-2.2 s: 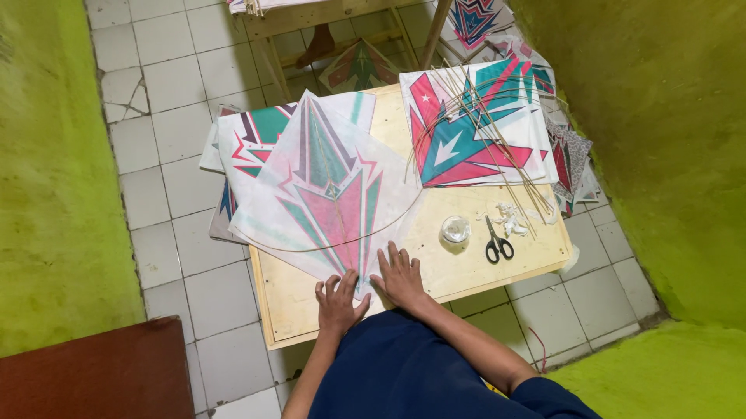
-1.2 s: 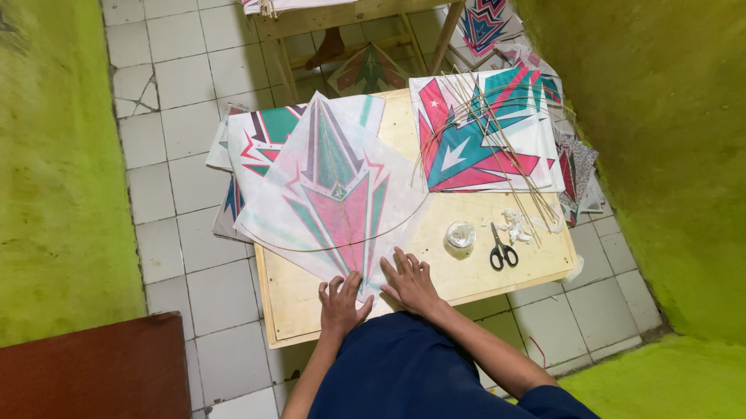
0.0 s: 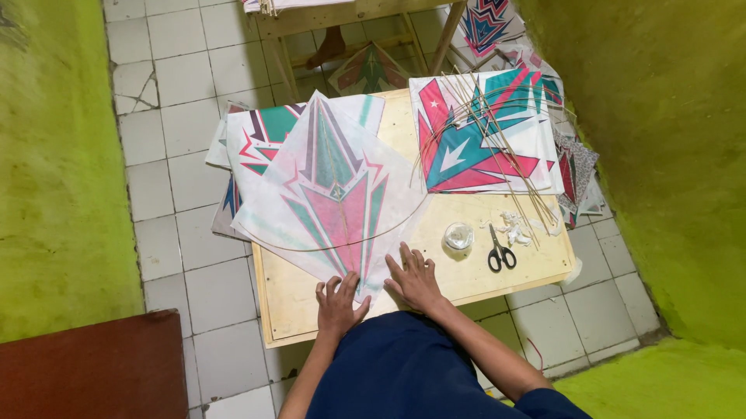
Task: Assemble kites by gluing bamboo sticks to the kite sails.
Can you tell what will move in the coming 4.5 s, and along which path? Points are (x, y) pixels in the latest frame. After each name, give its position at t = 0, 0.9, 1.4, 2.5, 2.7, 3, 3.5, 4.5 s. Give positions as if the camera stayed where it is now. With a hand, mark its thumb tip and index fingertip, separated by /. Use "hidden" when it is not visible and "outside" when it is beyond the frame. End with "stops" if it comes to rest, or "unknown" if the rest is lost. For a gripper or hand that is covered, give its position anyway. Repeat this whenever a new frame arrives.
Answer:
translucent pink and green kite with bamboo frame: (335, 198) (337, 200) (336, 199) (317, 231) stops
small clear jar of white glue: (458, 239) (458, 239) (458, 239) (458, 239) (454, 240) (458, 243) (432, 250) (434, 240)
left hand: (369, 297)/(358, 275) (366, 291)/(355, 277) (343, 247)/(338, 243) (350, 264)/(344, 260) (359, 253)/(356, 245) (364, 245)/(360, 234) (398, 235)/(399, 235) (409, 235)/(425, 214)
right hand: (385, 280)/(387, 259) (415, 286)/(410, 278) (477, 284)/(474, 277) (445, 258)/(461, 217) (446, 258)/(459, 223) (449, 261)/(461, 227) (422, 268)/(442, 230) (449, 258)/(457, 248)

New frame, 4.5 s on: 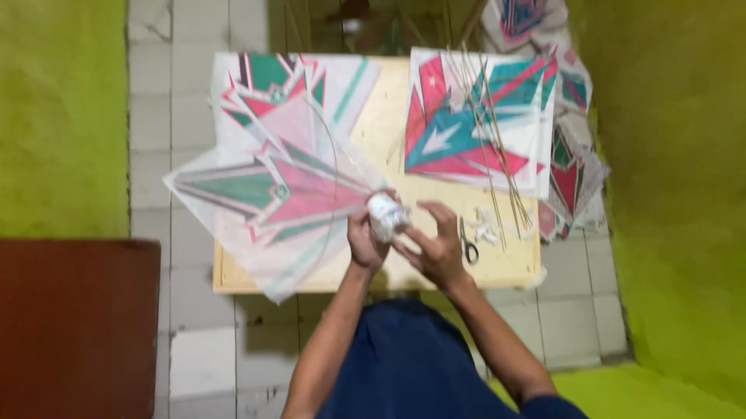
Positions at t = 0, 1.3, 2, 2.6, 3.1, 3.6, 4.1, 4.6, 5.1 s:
small clear jar of white glue: (386, 216) (314, 172) stops
left hand: (365, 208)/(387, 190) (325, 188)/(299, 151) (313, 221)/(290, 184) (353, 252)/(337, 230) (356, 261)/(335, 235) (352, 261)/(334, 235) (325, 250)/(327, 231) (324, 256)/(332, 234) (325, 256)/(333, 235)
right hand: (393, 237)/(402, 229) (381, 274)/(401, 262) (360, 231)/(379, 208) (366, 224)/(376, 202) (363, 225)/(374, 201) (368, 220)/(376, 201) (362, 216)/(373, 206) (362, 219)/(375, 209) (357, 223)/(371, 211)

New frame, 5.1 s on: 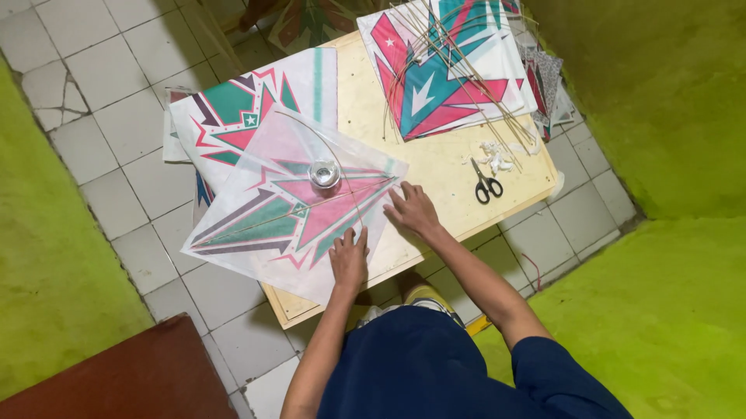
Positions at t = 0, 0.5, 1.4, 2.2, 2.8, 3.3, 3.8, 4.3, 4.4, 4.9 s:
left hand: (368, 251)/(365, 229) (363, 251)/(362, 230) (386, 214)/(375, 192) (393, 203)/(375, 187) (391, 203)/(376, 188) (391, 196)/(378, 183) (383, 198)/(380, 185) (380, 200)/(380, 185) (378, 205)/(381, 185) (378, 207)/(381, 186)
right hand: (385, 208)/(390, 191) (401, 188)/(399, 180) (394, 194)/(395, 178) (389, 190)/(387, 173) (382, 184)/(382, 168) (394, 183)/(392, 173) (396, 201)/(393, 187) (403, 194)/(400, 181) (405, 192)/(405, 178) (396, 191)/(396, 175)

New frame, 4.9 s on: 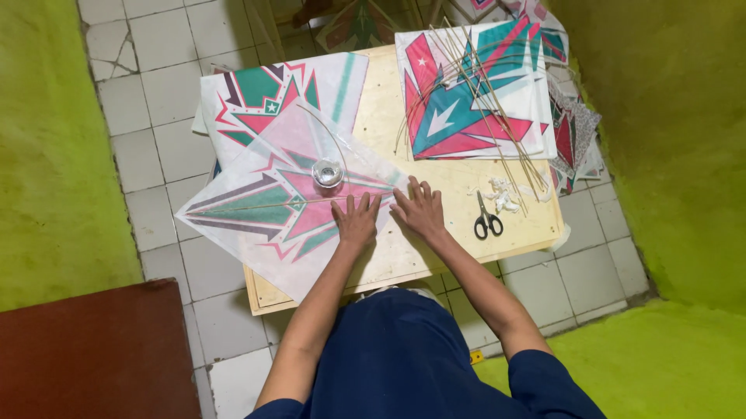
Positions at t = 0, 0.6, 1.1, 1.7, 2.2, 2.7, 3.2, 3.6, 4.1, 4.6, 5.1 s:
left hand: (371, 217)/(379, 197) (378, 213)/(378, 195) (385, 208)/(375, 195) (350, 236)/(347, 230) (330, 257)/(327, 253) (331, 263)/(327, 256) (330, 266)/(327, 260) (338, 256)/(342, 243) (354, 240)/(350, 223) (357, 242)/(353, 228) (362, 248)/(355, 229)
right hand: (391, 204)/(395, 189) (380, 195)/(385, 173) (393, 194)/(402, 175) (345, 187)/(338, 173) (340, 174)/(339, 173) (339, 183)/(338, 177) (345, 196)/(333, 165) (385, 206)/(397, 179) (381, 234)/(389, 209) (379, 233)/(386, 209) (378, 233)/(384, 213)

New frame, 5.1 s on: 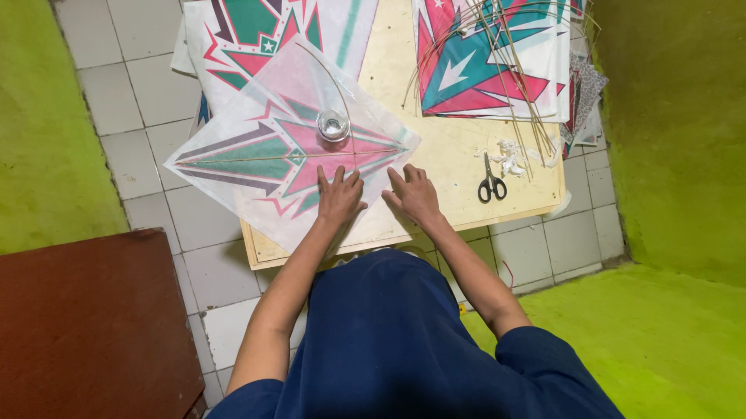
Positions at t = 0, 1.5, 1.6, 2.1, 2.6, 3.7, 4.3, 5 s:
right hand: (384, 191)/(390, 171) (388, 188)/(389, 169) (389, 187)/(389, 169) (384, 188)/(385, 170) (397, 176)/(400, 160) (385, 196)/(384, 178) (383, 194)/(391, 171) (387, 201)/(393, 174)

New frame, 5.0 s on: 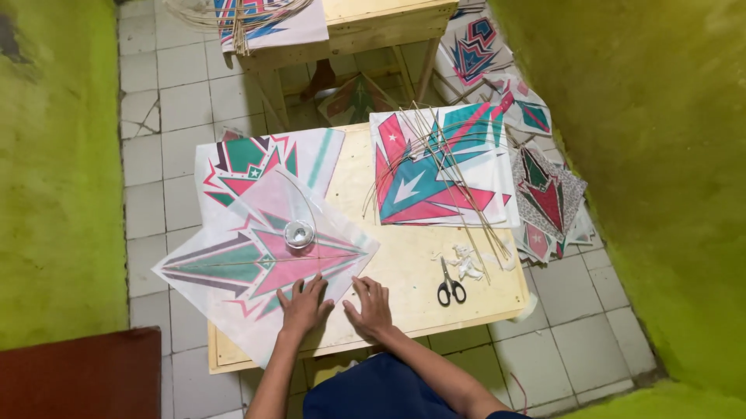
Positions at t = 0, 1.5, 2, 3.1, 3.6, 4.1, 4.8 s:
left hand: (332, 301)/(325, 282) (325, 308)/(323, 280) (315, 314)/(320, 282) (312, 296)/(323, 290) stops
right hand: (344, 302)/(352, 277) (336, 296)/(350, 269) (285, 307)/(280, 295) (307, 244)/(304, 240) (309, 234)/(310, 231) stops

